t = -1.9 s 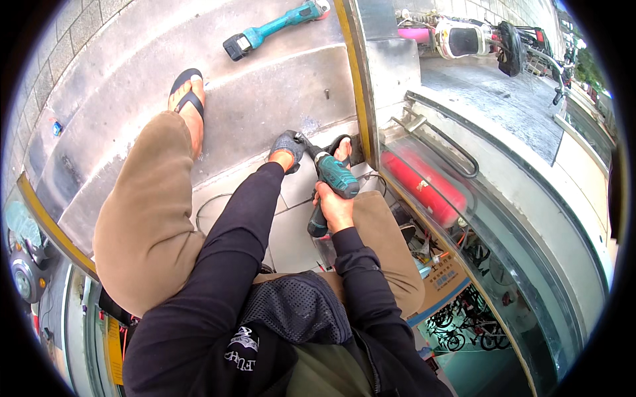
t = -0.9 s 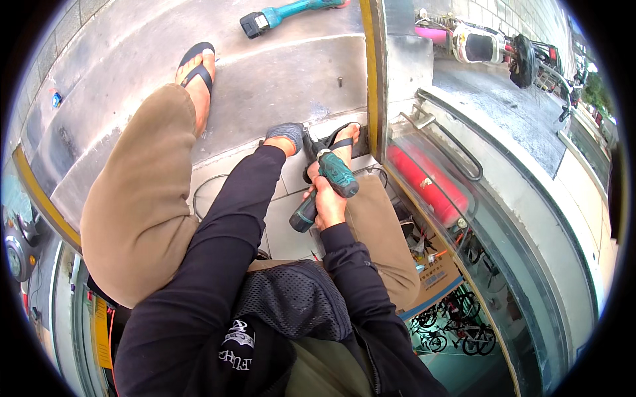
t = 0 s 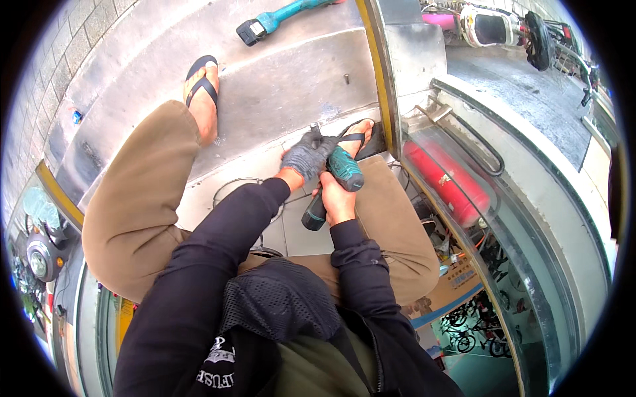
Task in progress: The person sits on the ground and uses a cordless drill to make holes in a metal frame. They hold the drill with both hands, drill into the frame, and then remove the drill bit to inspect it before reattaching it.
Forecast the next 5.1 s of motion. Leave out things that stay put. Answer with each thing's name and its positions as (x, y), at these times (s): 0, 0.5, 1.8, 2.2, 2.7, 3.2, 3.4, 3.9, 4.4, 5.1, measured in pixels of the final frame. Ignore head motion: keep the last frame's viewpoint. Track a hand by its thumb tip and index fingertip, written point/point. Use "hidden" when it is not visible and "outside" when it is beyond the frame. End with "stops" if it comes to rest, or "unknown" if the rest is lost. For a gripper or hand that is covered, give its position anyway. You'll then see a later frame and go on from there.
left hand: (333, 143)/(317, 137) (365, 194)/(336, 149) (364, 192)/(338, 153) stops
right hand: (323, 170)/(324, 169) (320, 170)/(329, 159) (317, 182)/(328, 164) stops

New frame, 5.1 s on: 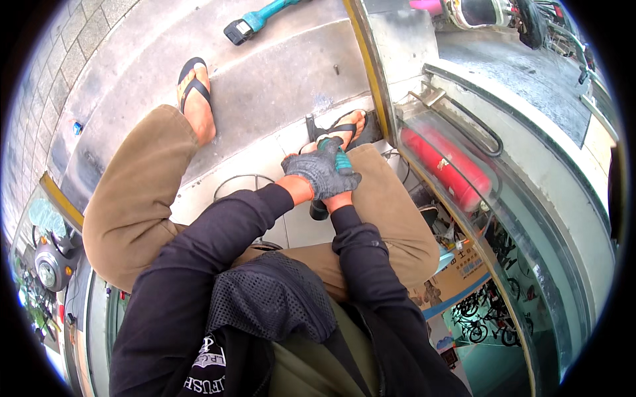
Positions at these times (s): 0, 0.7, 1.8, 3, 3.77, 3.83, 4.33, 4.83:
right hand: (310, 176)/(319, 160) (312, 170)/(322, 155) (320, 165)/(330, 150) stops

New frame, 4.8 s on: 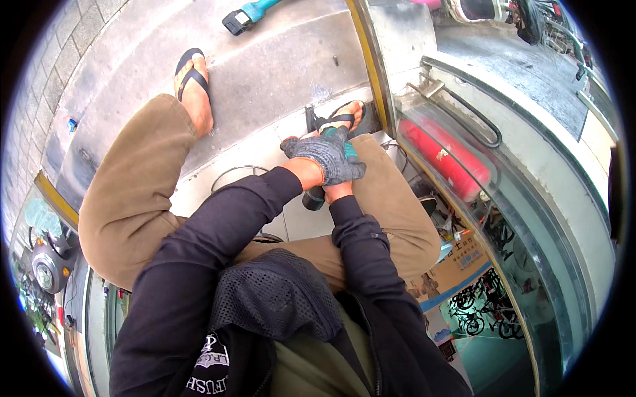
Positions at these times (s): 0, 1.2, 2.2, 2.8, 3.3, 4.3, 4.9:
teal and black cordless drill: (348, 150) (362, 159) (366, 241) (397, 278) (454, 210) (432, 224) (435, 195)
dark metal tube frame piece: (310, 118) (298, 125) (342, 256) (276, 158) (271, 44) (253, 39) (240, 28)
left hand: (355, 171)/(339, 136) (289, 137)/(266, 106) (322, 305)/(307, 287) (303, 233)/(270, 214) (302, 112)/(266, 93) (293, 79)/(272, 68) (283, 64)/(257, 65)

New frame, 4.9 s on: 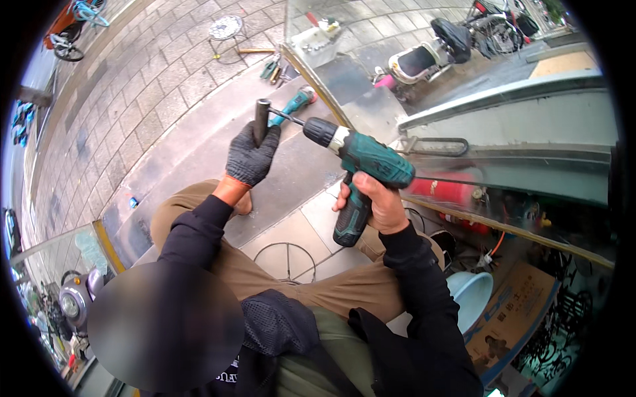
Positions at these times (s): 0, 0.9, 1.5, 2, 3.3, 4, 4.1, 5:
teal and black cordless drill: (370, 164) (378, 174) (384, 170) (369, 181) (360, 161) stops
dark metal tube frame piece: (260, 123) (252, 119) (282, 156) (275, 148) (305, 200) (301, 205) (300, 206) (305, 199)
left hand: (277, 129)/(269, 135) (272, 126)/(265, 131) (301, 165)/(292, 160) (287, 130)/(295, 132) (321, 208)/(314, 207) (320, 209)/(310, 222) (318, 210)/(308, 223) (303, 210)/(298, 198)
right hand: (357, 178)/(345, 169) (357, 189)/(349, 183) (365, 182)/(359, 172) (347, 198)/(341, 182) (345, 174)/(341, 168) (338, 171)/(336, 165) (337, 171)/(335, 165) (343, 171)/(338, 165)

